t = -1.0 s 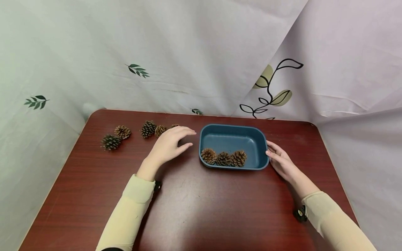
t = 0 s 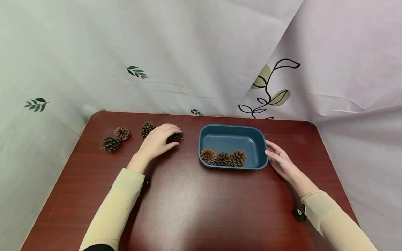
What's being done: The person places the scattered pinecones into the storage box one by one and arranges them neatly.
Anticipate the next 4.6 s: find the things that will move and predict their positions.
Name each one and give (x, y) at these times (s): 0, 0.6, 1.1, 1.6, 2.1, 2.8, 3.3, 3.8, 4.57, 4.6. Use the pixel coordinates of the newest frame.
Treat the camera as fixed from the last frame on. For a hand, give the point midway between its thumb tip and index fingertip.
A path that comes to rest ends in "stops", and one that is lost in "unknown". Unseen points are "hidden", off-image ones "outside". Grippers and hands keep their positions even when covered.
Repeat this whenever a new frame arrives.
brown pinecone: (176, 135) (176, 134) (176, 134) (176, 134) (177, 134) (177, 133) (176, 131) (180, 131) (194, 133) (195, 133)
left hand: (176, 138) (176, 137) (176, 136) (176, 136) (176, 135) (176, 133) (176, 131) (180, 131) (195, 132) (195, 133)

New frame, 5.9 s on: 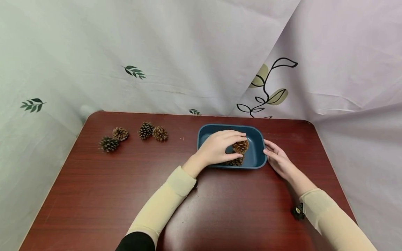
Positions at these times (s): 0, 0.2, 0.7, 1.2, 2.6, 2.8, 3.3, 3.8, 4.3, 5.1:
brown pinecone: (240, 146) (247, 146) (256, 151) (256, 154) (252, 158) stops
left hand: (243, 149) (249, 150) (259, 154) (260, 155) (256, 161) (257, 162) (257, 162) (257, 163) (252, 163) (229, 155)

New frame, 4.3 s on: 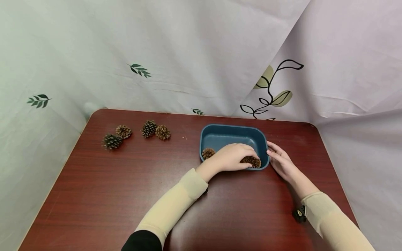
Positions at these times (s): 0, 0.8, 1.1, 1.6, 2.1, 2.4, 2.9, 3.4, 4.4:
left hand: (255, 164) (232, 155) (222, 154) (207, 152) (191, 152) (182, 150) (170, 144) (165, 138) (165, 136)

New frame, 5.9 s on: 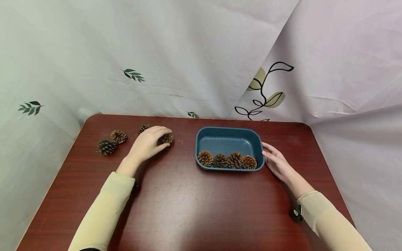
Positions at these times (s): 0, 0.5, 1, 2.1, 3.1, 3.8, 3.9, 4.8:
brown pinecone: (166, 138) (173, 137) (187, 135) (208, 136) (207, 143) stops
left hand: (166, 139) (174, 137) (188, 135) (209, 136) (209, 144) (208, 145) (208, 146) (202, 139)

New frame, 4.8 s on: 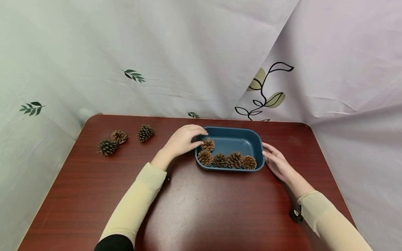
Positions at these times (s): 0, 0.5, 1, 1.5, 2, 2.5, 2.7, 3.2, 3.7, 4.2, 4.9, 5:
dark brown pinecone: (146, 133) (146, 133) (146, 133) (146, 133) (146, 133) (146, 133) (146, 133) (146, 132) (146, 131) (147, 131) (154, 129) (157, 128)
left hand: (203, 139) (185, 135) (167, 134) (149, 135) (140, 136) (136, 134) (137, 134) (138, 132) (138, 131) (138, 131) (146, 129) (148, 128)

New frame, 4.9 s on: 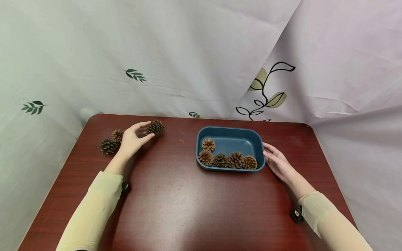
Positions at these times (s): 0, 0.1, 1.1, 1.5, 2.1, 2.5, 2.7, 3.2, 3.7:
dark brown pinecone: (155, 128) (158, 127) (178, 126) (190, 127) (208, 131) (216, 135) (217, 136) (220, 138) (221, 143)
left hand: (147, 128) (149, 128) (170, 127) (184, 127) (203, 130) (212, 135) (214, 136) (218, 138) (222, 143)

